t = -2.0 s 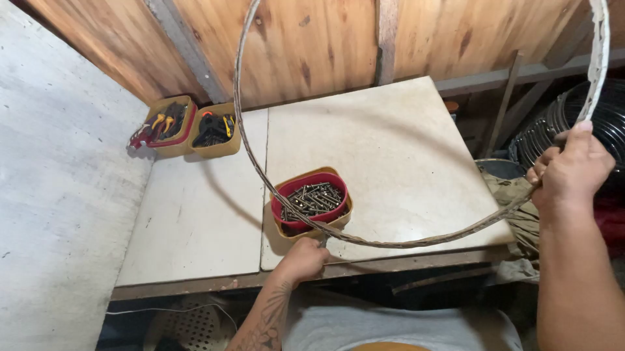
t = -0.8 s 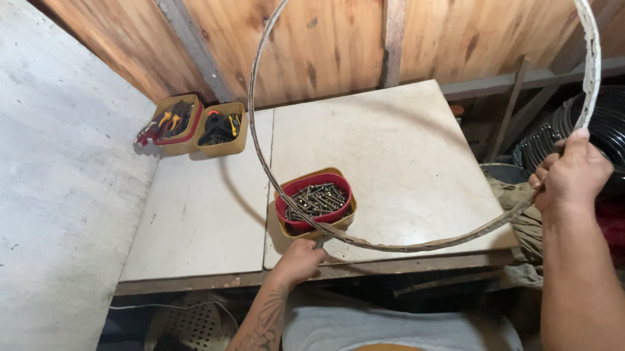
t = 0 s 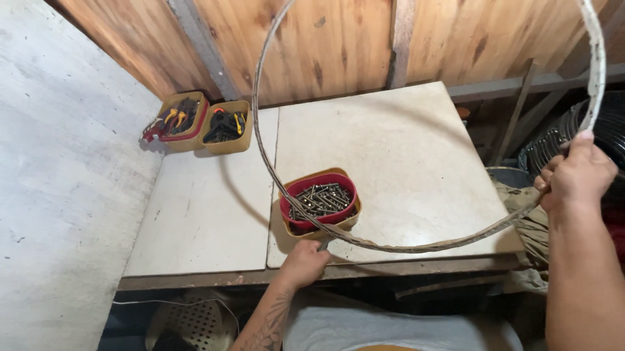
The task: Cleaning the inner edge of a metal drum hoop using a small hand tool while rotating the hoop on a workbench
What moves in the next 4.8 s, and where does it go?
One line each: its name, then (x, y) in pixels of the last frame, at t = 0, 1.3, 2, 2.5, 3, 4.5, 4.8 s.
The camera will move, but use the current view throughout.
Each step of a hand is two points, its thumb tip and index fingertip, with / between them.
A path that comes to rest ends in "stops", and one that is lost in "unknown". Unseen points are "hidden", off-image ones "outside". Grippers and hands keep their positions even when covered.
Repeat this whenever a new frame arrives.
metal drum hoop: (420, 249) (421, 263) (416, 251) stops
small dark pliers: (323, 246) hidden (273, 219) stops
left hand: (326, 255)/(318, 263) (316, 259)/(315, 265) (277, 229)/(270, 223) (282, 231)/(273, 225) stops
right hand: (592, 133)/(567, 150) (572, 151)/(553, 166) (515, 190)/(506, 202) (528, 195)/(512, 199) stops

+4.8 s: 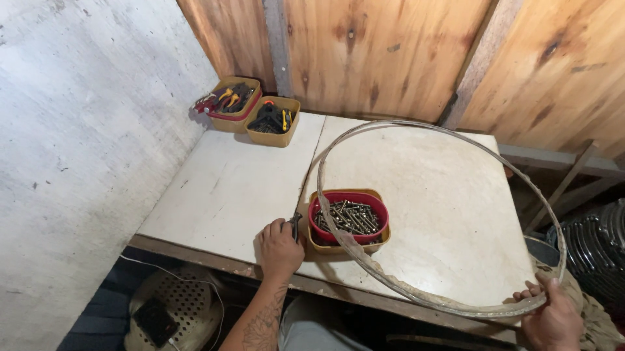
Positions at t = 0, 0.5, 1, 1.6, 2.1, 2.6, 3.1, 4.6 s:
metal drum hoop: (444, 304) (444, 302) (444, 302) (444, 302) (444, 302) (444, 302) (440, 306) (463, 303)
small dark pliers: (295, 225) (295, 226) (288, 229) (283, 229) (291, 228) (293, 225) (293, 223) (340, 286)
crumpled beige rag: (594, 320) (594, 320) (612, 302) outside (603, 304) outside stops
left hand: (299, 239)/(290, 228) (298, 240)/(290, 228) (289, 241)/(282, 229) (282, 241)/(276, 227) (292, 240)/(285, 228) (294, 238)/(287, 226) (296, 237)/(289, 226) (342, 302)/(351, 300)
right hand: (555, 277)/(537, 272) (594, 293)/(569, 293) (538, 305)/(569, 315) outside (549, 324)/(568, 325) (578, 282)/(597, 289) (541, 263)/(546, 273) (624, 231)/(602, 237)

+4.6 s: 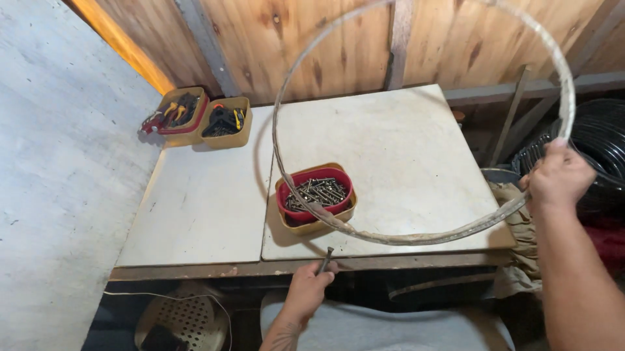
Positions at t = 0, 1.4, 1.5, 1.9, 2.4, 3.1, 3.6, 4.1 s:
metal drum hoop: (415, 239) (426, 243) (425, 244) (424, 245) (431, 247) (434, 251) (427, 249) (429, 251)
small dark pliers: (325, 261) (341, 240) (341, 242) stops
left hand: (330, 275)/(338, 271) (341, 251)/(342, 263) (339, 253)/(329, 260) (344, 252)/(328, 260) (346, 257)/(336, 266) (349, 258)/(343, 256) (349, 257)/(336, 261) (352, 257)/(340, 262)
right hand: (561, 139)/(544, 150) (623, 123)/(602, 122) (618, 124)/(597, 125) (601, 129)/(583, 135) outside/(610, 138) outside/(617, 162) (608, 132)/(592, 139) (607, 145)/(584, 153)

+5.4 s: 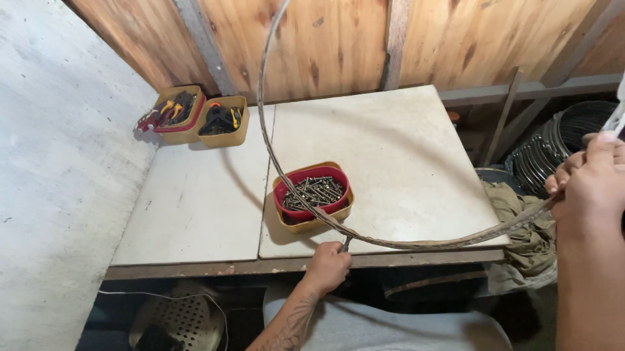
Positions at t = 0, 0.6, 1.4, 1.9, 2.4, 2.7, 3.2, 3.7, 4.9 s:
left hand: (345, 260)/(334, 261) (347, 258)/(336, 260) (352, 262)/(346, 261) (350, 260)/(341, 259) (347, 262)/(343, 265) (351, 261)/(337, 264) (350, 261)/(348, 262) stops
right hand: (609, 136)/(590, 140) (595, 146)/(572, 154) (609, 151)/(593, 141) (596, 142)/(578, 150) (574, 155)/(559, 164) (594, 150)/(576, 153) (612, 143)/(593, 144) (587, 140)/(571, 147) (604, 144)/(585, 139)

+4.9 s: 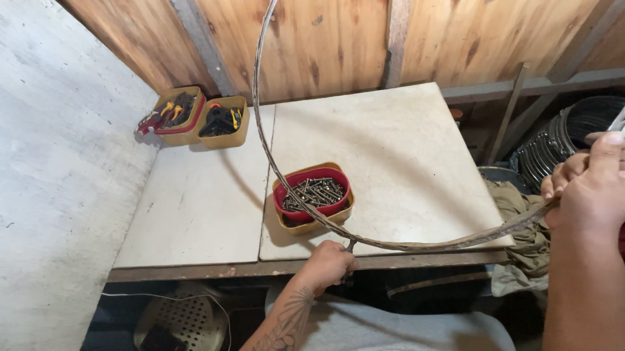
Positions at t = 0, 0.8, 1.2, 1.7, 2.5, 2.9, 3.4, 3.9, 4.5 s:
right hand: (613, 145)/(593, 139) (553, 163)/(550, 165) (583, 160)/(564, 166) (594, 170)/(580, 163) (589, 169)/(566, 174) (582, 159)/(562, 165) (584, 157)/(563, 163) (590, 166)/(577, 166) (591, 162)/(574, 164)

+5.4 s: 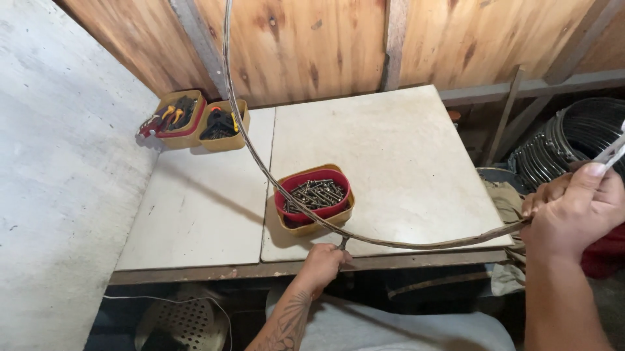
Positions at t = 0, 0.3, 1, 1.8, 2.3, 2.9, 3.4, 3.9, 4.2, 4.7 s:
right hand: (590, 168)/(575, 173) (597, 165)/(574, 173) (565, 157)/(552, 166) (588, 161)/(569, 170) (594, 175)/(576, 186) (559, 157)/(548, 166) (577, 162)/(556, 169) (583, 160)/(563, 169) (588, 160)/(567, 174) (552, 163)/(541, 173)

